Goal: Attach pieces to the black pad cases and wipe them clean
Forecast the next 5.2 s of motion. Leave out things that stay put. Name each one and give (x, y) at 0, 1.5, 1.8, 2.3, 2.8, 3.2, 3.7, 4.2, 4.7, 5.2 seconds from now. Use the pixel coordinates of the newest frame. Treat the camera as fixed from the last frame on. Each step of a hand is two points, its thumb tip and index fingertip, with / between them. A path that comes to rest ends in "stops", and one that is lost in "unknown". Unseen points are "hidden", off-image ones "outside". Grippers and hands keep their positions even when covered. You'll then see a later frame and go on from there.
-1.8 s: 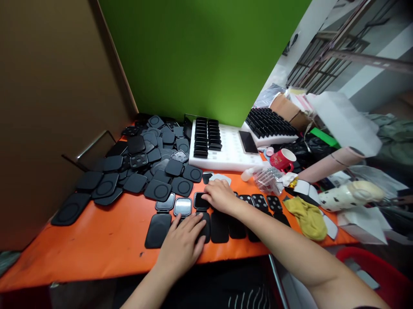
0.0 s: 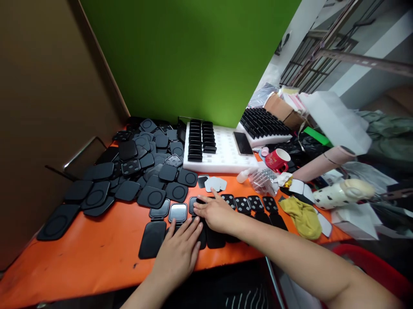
left hand: (197, 244)/(205, 225) (221, 243)/(225, 227) stops
right hand: (201, 217)/(192, 214) (212, 196)/(214, 199) (211, 196)/(213, 199) (213, 200)/(214, 198) (213, 199)/(215, 202) (213, 199)/(215, 202) (212, 199)/(213, 198) (225, 185)/(221, 185) (216, 208)/(206, 203) (214, 213)/(208, 206)

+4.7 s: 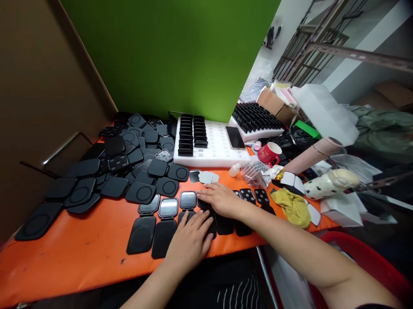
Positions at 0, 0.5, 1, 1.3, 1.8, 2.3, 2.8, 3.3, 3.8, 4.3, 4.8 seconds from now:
black square insert piece: hidden hidden hidden hidden hidden (266, 189) (255, 196) (272, 191) (264, 194) stops
left hand: (212, 234)/(215, 219) (211, 234)/(216, 219) (211, 233)/(214, 220) (211, 234)/(215, 219) (209, 234)/(215, 219) (234, 240)/(238, 228) (236, 233)/(239, 219) (271, 247)/(271, 225) unknown
right hand: (207, 201)/(197, 197) (205, 206)/(200, 200) (207, 207)/(202, 199) (207, 199)/(206, 199) (208, 176)/(210, 177) (272, 190)/(272, 194) (260, 197)/(259, 201) (277, 193)/(278, 198) (270, 193)/(271, 199) (268, 192)/(268, 197) (264, 192)/(268, 197)

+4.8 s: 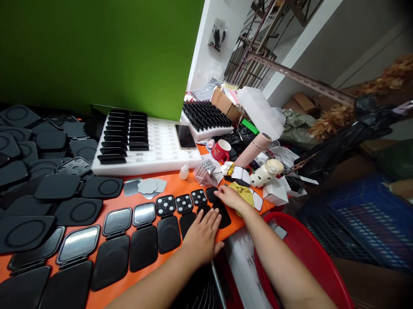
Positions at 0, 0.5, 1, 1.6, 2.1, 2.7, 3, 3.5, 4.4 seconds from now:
black square insert piece: hidden hidden hidden hidden hidden (149, 181) (201, 196) (198, 198) (197, 197)
right hand: (216, 192)/(220, 196) (215, 192)/(217, 194) (218, 189)/(218, 190) (216, 205)/(210, 196) (150, 191)/(150, 187) (156, 180)/(156, 182) (205, 191)/(209, 196) (201, 193)/(206, 197) (200, 193)/(205, 197)

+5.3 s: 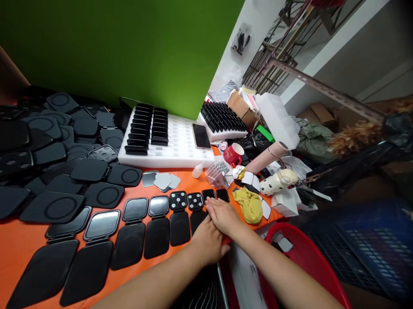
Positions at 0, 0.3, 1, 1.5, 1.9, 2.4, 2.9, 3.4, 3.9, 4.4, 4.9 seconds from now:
black square insert piece: hidden hidden hidden hidden hidden hidden hidden (158, 178) (198, 200) (195, 204) (194, 204)
left hand: (233, 249)/(231, 225) (232, 253)/(228, 226) (231, 252)/(229, 224) (235, 257)/(231, 224) (227, 259)/(223, 226) (229, 265)/(223, 228) (229, 266)/(226, 229) (226, 262)/(230, 231) stops
right hand: (208, 207)/(204, 202) (205, 202)/(203, 196) (208, 204)/(204, 196) (213, 207)/(205, 197) (221, 214)/(211, 203) (210, 210)/(204, 202) (181, 186)/(178, 183) (161, 183)/(164, 181) (206, 197)/(206, 202) (202, 200)/(202, 205) (201, 201)/(203, 206)

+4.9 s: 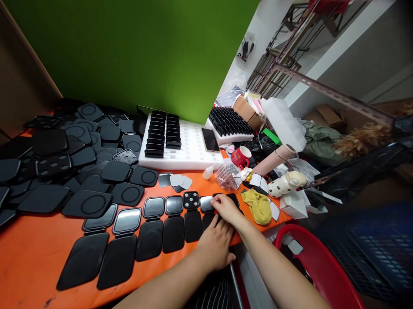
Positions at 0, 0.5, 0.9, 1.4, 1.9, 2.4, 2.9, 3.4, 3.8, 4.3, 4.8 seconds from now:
black square insert piece: hidden hidden hidden hidden hidden (174, 178) (193, 198) (191, 200) stops
left hand: (241, 257)/(236, 225) (241, 257)/(237, 224) (241, 256)/(237, 225) (239, 255)/(237, 231) (241, 258)/(239, 229) (238, 255)/(240, 242) (197, 237)/(201, 221) stops
right hand: (213, 201)/(215, 206) (209, 201)/(214, 205) (207, 201)/(215, 202) (214, 219)/(203, 210) unknown

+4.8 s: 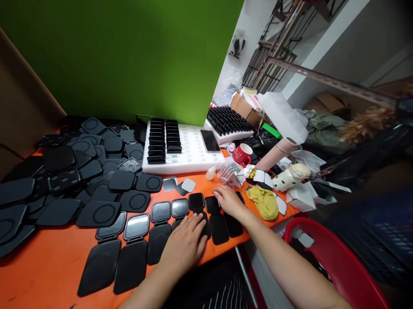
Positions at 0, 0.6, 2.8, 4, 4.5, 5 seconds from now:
left hand: (204, 237)/(207, 221) (204, 237)/(208, 222) (106, 241)/(113, 215) (109, 200)/(113, 184) unknown
right hand: (215, 191)/(212, 193) (196, 201)/(199, 194) (186, 235)/(178, 239) (125, 197)/(124, 179) (270, 202)/(270, 199) (279, 204)/(277, 202)

